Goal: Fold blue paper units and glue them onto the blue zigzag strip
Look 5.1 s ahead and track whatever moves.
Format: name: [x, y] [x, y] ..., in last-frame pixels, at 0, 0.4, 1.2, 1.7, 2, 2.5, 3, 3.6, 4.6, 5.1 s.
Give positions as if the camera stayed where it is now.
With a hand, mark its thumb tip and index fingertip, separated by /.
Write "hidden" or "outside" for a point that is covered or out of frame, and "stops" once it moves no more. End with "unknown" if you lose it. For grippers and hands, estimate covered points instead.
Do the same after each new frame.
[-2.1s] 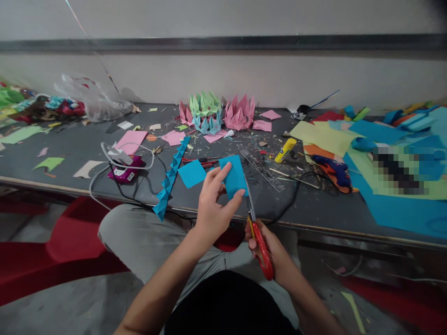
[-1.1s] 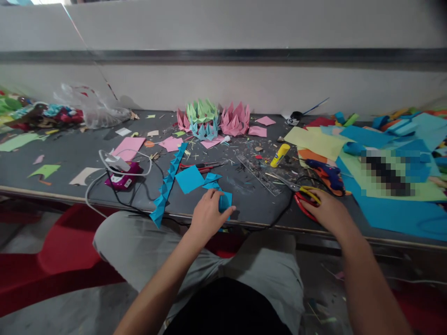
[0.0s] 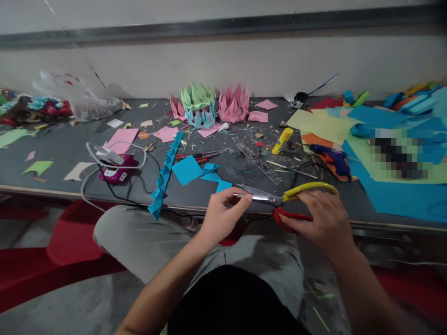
red and yellow scissors: [278, 201] [276, 201] [275, 196] [273, 192] [272, 191] [268, 188] [268, 189] [272, 188] [268, 194] [267, 196]
left hand: [251, 196]/[252, 201] [248, 197]/[250, 203] [246, 191]/[247, 202] [242, 190]/[243, 195] [240, 189]/[239, 196] [239, 186]/[233, 192] [237, 188]/[232, 195] [230, 200]/[231, 207] [228, 189]/[234, 189] [230, 192]/[230, 192]
right hand: [280, 210]/[290, 197] [280, 208]/[288, 198] [280, 203]/[287, 194] [279, 200]/[286, 192] [278, 199]/[286, 190] [276, 193]/[282, 185] [272, 196]/[280, 187] [274, 197]/[284, 187] [272, 202]/[279, 190] [270, 204]/[277, 192]

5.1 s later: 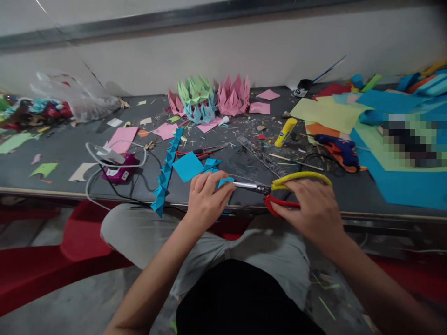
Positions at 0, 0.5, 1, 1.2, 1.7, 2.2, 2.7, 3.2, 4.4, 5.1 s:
red and yellow scissors: [270, 190] [272, 190] [269, 191] [269, 191] [268, 193] [268, 193] [268, 194] [269, 197] [266, 199] [266, 199]
left hand: [231, 187]/[232, 188] [222, 188]/[223, 188] [229, 185]/[227, 194] [227, 185]/[228, 192] [231, 185]/[229, 194] [227, 187]/[229, 194] [226, 189]/[230, 195] [224, 182]/[228, 185] [223, 188]/[224, 192] [222, 186]/[225, 192]
right hand: [273, 198]/[280, 185] [276, 197]/[285, 186] [275, 197]/[283, 188] [275, 197]/[284, 188] [275, 198]/[282, 189] [275, 199]/[282, 189] [275, 201]/[279, 190] [276, 204]/[283, 194] [273, 205]/[279, 194] [271, 207]/[279, 195]

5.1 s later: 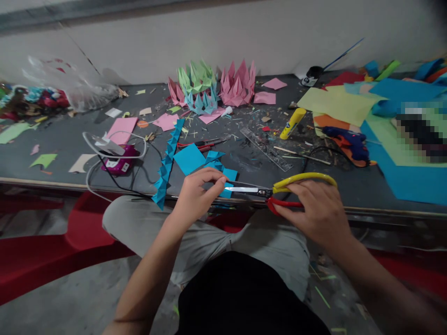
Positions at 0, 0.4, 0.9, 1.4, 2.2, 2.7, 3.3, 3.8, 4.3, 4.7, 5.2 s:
red and yellow scissors: [271, 193] [272, 193] [270, 193] [272, 190] [318, 162] stops
blue paper piece: [229, 181] [229, 181] [229, 181] [229, 181] [226, 180] [228, 181] [237, 186] [235, 190] [231, 184] stops
left hand: [224, 179]/[228, 185] [224, 182]/[227, 185] [222, 182]/[229, 185] [217, 174]/[218, 178] [227, 197]/[228, 186] [221, 185]/[223, 181] [227, 188]/[223, 180] [224, 178]/[221, 185] [220, 175]/[218, 178] [222, 181]/[224, 176] [223, 184]/[226, 179]
right hand: [275, 200]/[283, 189] [276, 200]/[285, 190] [276, 200]/[283, 190] [277, 198]/[286, 187] [315, 171]/[326, 167] [317, 169]/[332, 166] [240, 178]/[241, 185] [241, 177]/[245, 184] [235, 174]/[236, 177] [236, 179]/[232, 178] [237, 182]/[231, 179]

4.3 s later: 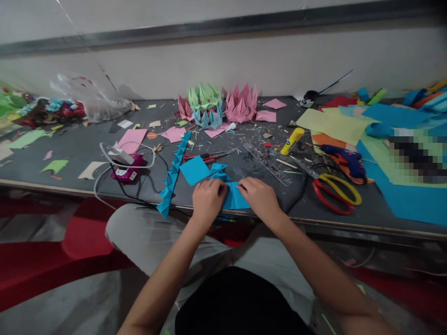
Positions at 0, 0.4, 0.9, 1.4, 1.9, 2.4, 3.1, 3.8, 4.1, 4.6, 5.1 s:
left hand: [225, 186]/[222, 189] [227, 192]/[229, 188] [227, 195]/[230, 191] [226, 197]/[229, 195] [226, 198]/[230, 196] [226, 199]/[231, 196] [228, 198]/[232, 194] [235, 204]/[236, 192] [234, 206]/[235, 191] [221, 220]/[225, 202] [235, 206]/[230, 203]
right hand: [239, 186]/[240, 189] [240, 191]/[236, 190] [241, 194]/[235, 191] [240, 196]/[233, 194] [240, 196]/[233, 195] [240, 196]/[234, 195] [239, 197]/[234, 195] [247, 202]/[245, 204] [239, 191]/[230, 186] [239, 189]/[230, 184] [237, 210]/[232, 203]

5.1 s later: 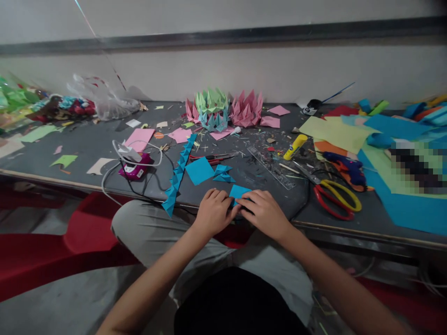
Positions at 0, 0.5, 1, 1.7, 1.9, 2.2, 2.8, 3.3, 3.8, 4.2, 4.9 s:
left hand: [239, 206]/[233, 203] [236, 199]/[236, 195] [236, 200]/[237, 197] [238, 210]/[241, 206] [236, 211]/[237, 210] [242, 218]/[242, 202] [241, 215]/[242, 202] [241, 198]/[241, 191] [240, 204]/[240, 198] [240, 200]/[240, 194] [241, 201]/[236, 186]
right hand: [240, 210]/[236, 203] [250, 205]/[245, 207] [244, 194]/[247, 198] [242, 194]/[246, 197] [242, 193]/[246, 196] [242, 194]/[246, 196] [254, 195]/[253, 191] [248, 190]/[249, 187] [247, 192]/[248, 192] [243, 192]/[239, 191] [243, 195]/[235, 195]

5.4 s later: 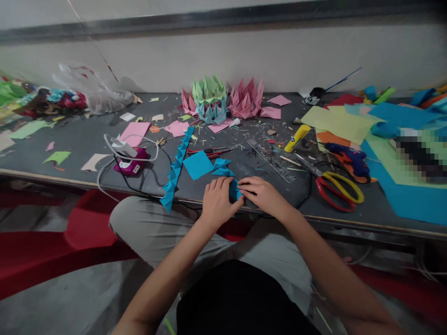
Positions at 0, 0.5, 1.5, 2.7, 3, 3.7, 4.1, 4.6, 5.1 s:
left hand: [241, 196]/[234, 179] [241, 196]/[234, 182] [242, 196]/[236, 179] [238, 210]/[237, 188] [226, 211]/[227, 192] [234, 207]/[237, 199] [236, 200]/[237, 194] [235, 196]/[235, 194] [236, 196]/[236, 191]
right hand: [241, 191]/[233, 190] [242, 192]/[235, 192] [255, 190]/[248, 181] [249, 192]/[248, 190] [248, 192]/[246, 190] [249, 193]/[246, 191] [241, 196]/[236, 189] [240, 194]/[231, 185] [247, 196]/[245, 198]

